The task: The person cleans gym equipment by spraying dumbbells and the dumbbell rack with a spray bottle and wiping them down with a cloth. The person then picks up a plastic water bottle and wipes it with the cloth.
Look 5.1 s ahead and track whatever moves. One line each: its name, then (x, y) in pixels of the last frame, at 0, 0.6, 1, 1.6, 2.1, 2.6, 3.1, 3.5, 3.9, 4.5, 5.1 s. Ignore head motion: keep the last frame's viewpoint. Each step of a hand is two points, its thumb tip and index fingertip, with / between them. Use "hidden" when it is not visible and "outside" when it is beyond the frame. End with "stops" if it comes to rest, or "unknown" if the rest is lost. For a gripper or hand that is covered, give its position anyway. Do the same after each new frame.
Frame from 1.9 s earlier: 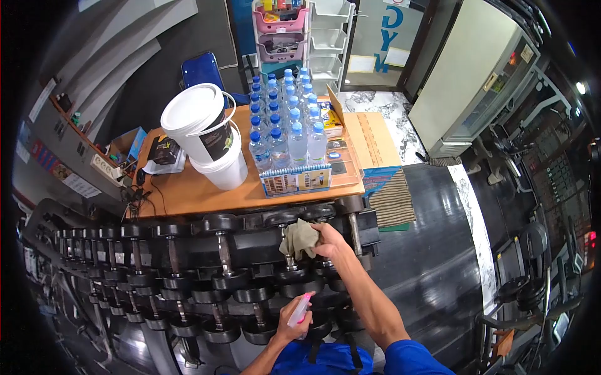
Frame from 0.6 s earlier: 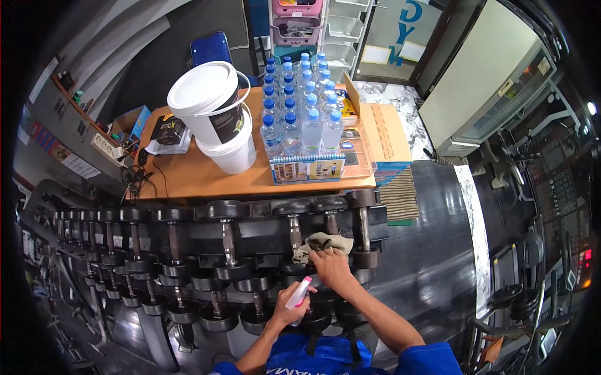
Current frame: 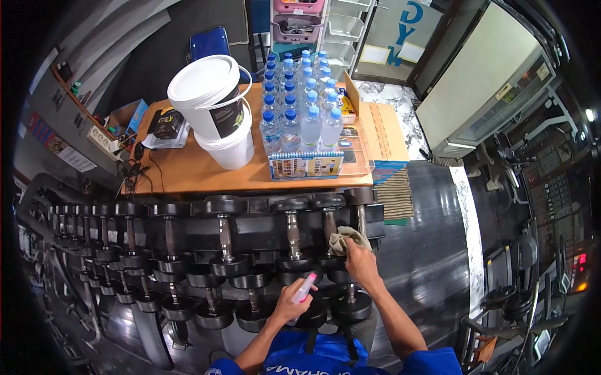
clear spray bottle with pink nozzle: (302, 292) (316, 286) (286, 296) (286, 297) (279, 294) (300, 294) (348, 238) (347, 229) (340, 275) (316, 295) (317, 297)
olive-beige cleaning cloth: (347, 240) (385, 255) (337, 256) (342, 260) (314, 281) (351, 281) (414, 243) (408, 214) (365, 194) (365, 194) (385, 190)
left hand: (309, 294)/(313, 285) (322, 286)/(321, 282) (293, 295)/(294, 293) (297, 295)/(298, 293) (288, 294)/(289, 291) (311, 292)/(314, 287) (364, 224)/(363, 225) (362, 215)/(362, 213) (358, 270)/(359, 263) (332, 291)/(335, 284) (333, 294)/(336, 285)
right hand: (351, 250)/(348, 241) (389, 269)/(395, 261) (338, 276)/(333, 260) (340, 283)/(329, 274) (333, 268)/(328, 264) (370, 282)/(355, 274) (433, 248)/(428, 234) (420, 212)/(418, 203) (370, 213)/(365, 192) (365, 215)/(357, 198) (389, 201)/(392, 185)

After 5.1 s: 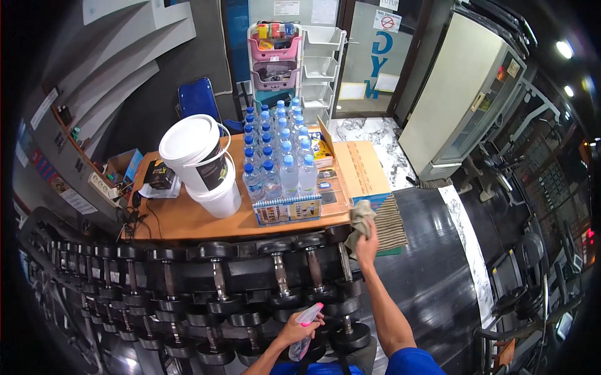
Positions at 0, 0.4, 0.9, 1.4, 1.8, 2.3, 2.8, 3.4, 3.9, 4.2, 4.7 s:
clear spray bottle with pink nozzle: (304, 327) (302, 329) (305, 332) (314, 333) (330, 320) (321, 328) (316, 344) (331, 352) (336, 351) (341, 349) (348, 356)
olive-beige cleaning cloth: (360, 225) (343, 255) (355, 250) (360, 269) (397, 283) (352, 283) (373, 279) (367, 285) (371, 289) (361, 301) (354, 313)
left hand: (319, 323)/(322, 315) (317, 326)/(320, 317) (320, 328)/(322, 321) (329, 329)/(332, 322) (340, 319)/(340, 316) (329, 326)/(330, 321) (325, 339)/(325, 334) (341, 346)/(340, 341) (348, 348)/(348, 341) (353, 347)/(349, 338) (361, 353)/(356, 344)
right hand: (364, 235)/(365, 220) (352, 275)/(342, 259) (367, 258)/(365, 244) (375, 269)/(372, 260) (408, 287)/(408, 279) (357, 306)/(349, 297) (378, 294)/(382, 281) (380, 299)/(376, 287) (382, 302)/(383, 290) (365, 303)/(362, 298) (370, 314)/(360, 310)

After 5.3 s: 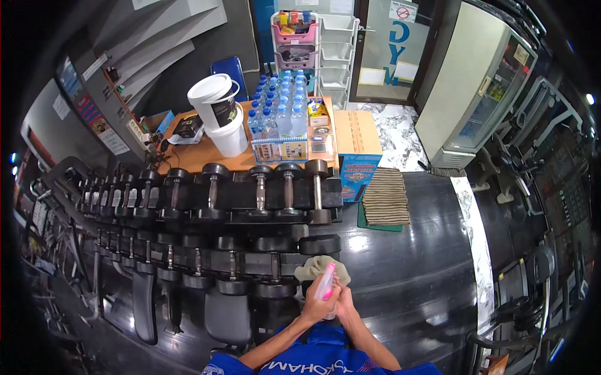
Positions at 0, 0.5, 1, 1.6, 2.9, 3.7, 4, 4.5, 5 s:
clear spray bottle with pink nozzle: (326, 286) (309, 294) (311, 272) (303, 283) (302, 308) (299, 302) (292, 309) (297, 305) (297, 306)
olive-beige cleaning cloth: (319, 270) (345, 288) (370, 286) (342, 240) (343, 247) (330, 241) (338, 244) (341, 237) (302, 234)
left hand: (337, 289)/(333, 274) (316, 291)/(316, 288) (316, 272)/(315, 268) (309, 283)/(308, 281) (308, 309)/(309, 305) (307, 303)/(307, 299) (299, 309)/(299, 304) (304, 306)/(303, 301) (304, 306)/(303, 301)
right hand: (339, 277)/(324, 277) (358, 286)/(352, 283) (375, 285)/(373, 280) (338, 255)/(341, 244) (345, 250)/(344, 241) (335, 238)/(332, 227) (337, 222)/(340, 219) (335, 226)/(334, 224) (311, 233)/(304, 231)

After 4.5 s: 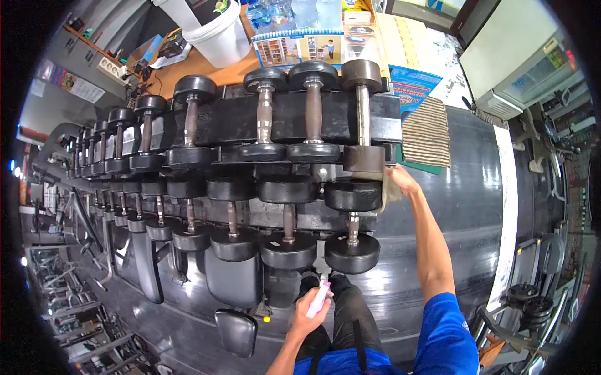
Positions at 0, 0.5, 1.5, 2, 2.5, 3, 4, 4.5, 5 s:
clear spray bottle with pink nozzle: (318, 299) (319, 300) (313, 306) (312, 311) (309, 309) (310, 310) (320, 298) (332, 292) (323, 280)
olive-beige cleaning cloth: (388, 187) (329, 175) (378, 222) (362, 218) (349, 235) (322, 217) (380, 217) (358, 235) (353, 225)
left hand: (329, 300)/(328, 294) (328, 300)/(327, 293) (321, 307)/(321, 300) (321, 311)/(320, 305) (317, 312)/(318, 304) (320, 311)/(319, 305) (327, 298)/(327, 292) (339, 296)/(340, 287) (332, 284)/(333, 277)
right hand: (381, 170)/(378, 166) (342, 174)/(332, 170) (385, 213)/(384, 206) (376, 200)/(366, 195) (358, 229)/(348, 224) (340, 203)/(334, 198) (377, 220)/(380, 212) (363, 255)/(352, 245) (346, 241)/(336, 232)

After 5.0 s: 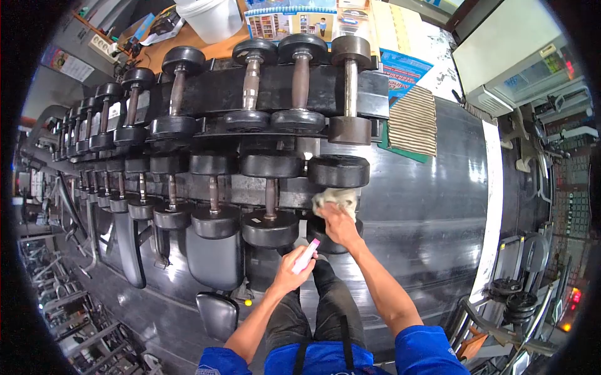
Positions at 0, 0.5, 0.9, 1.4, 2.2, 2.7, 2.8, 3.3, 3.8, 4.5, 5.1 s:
clear spray bottle with pink nozzle: (305, 257) (297, 268) (295, 268) (293, 268) (303, 279) (318, 273) (326, 276) (320, 283) (293, 301) (286, 308) (281, 313)
olive-beige cleaning cloth: (336, 202) (317, 197) (327, 212) (363, 208) (340, 222) (396, 258) (402, 263) (381, 249) (337, 237) (364, 226) (331, 237)
left hand: (314, 261)/(315, 253) (305, 274)/(306, 266) (304, 273)/(304, 267) (303, 272)/(303, 266) (310, 283)/(311, 278) (320, 282)/(318, 272) (328, 284)/(325, 274) (321, 291)/(318, 283) (297, 306)/(295, 299) (290, 312)/(288, 305) (284, 314)/(284, 310)
right hand: (329, 218)/(319, 209) (317, 206)/(316, 196) (320, 226)/(312, 218) (350, 220)/(345, 213) (320, 227)/(312, 217) (409, 256)/(406, 246) (414, 261)/(411, 253) (392, 253)/(393, 243) (331, 258)/(323, 247) (366, 227)/(364, 220) (303, 250)/(301, 239)

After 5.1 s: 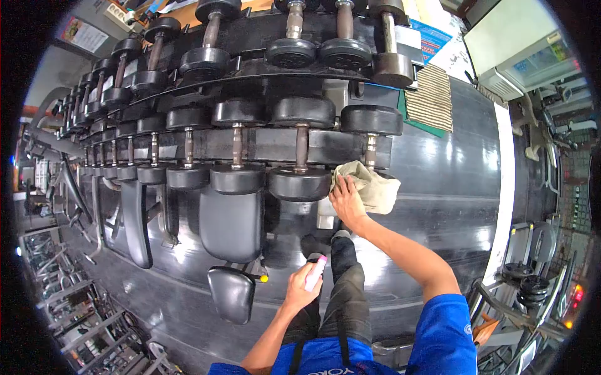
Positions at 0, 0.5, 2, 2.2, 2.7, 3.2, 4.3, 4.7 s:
clear spray bottle with pink nozzle: (316, 274) (319, 276) (317, 275) (318, 275) (320, 279) (312, 287) (306, 328) (304, 287)
olive-beige cleaning cloth: (368, 187) (391, 182) (359, 210) (361, 216) (330, 203) (378, 221) (366, 295) (373, 303)
left hand: (320, 276)/(319, 270) (324, 278)/(324, 273) (325, 276)/(324, 269) (326, 275)/(327, 269) (327, 281)/(327, 274) (320, 288)/(320, 281) (318, 328)/(317, 324) (310, 289)/(309, 287)
right hand: (337, 203)/(335, 191) (398, 200)/(399, 188) (370, 202)/(368, 198) (378, 223)/(373, 217) (343, 201)/(341, 195) (398, 225)/(392, 217) (386, 292)/(383, 281) (374, 303)/(372, 298)

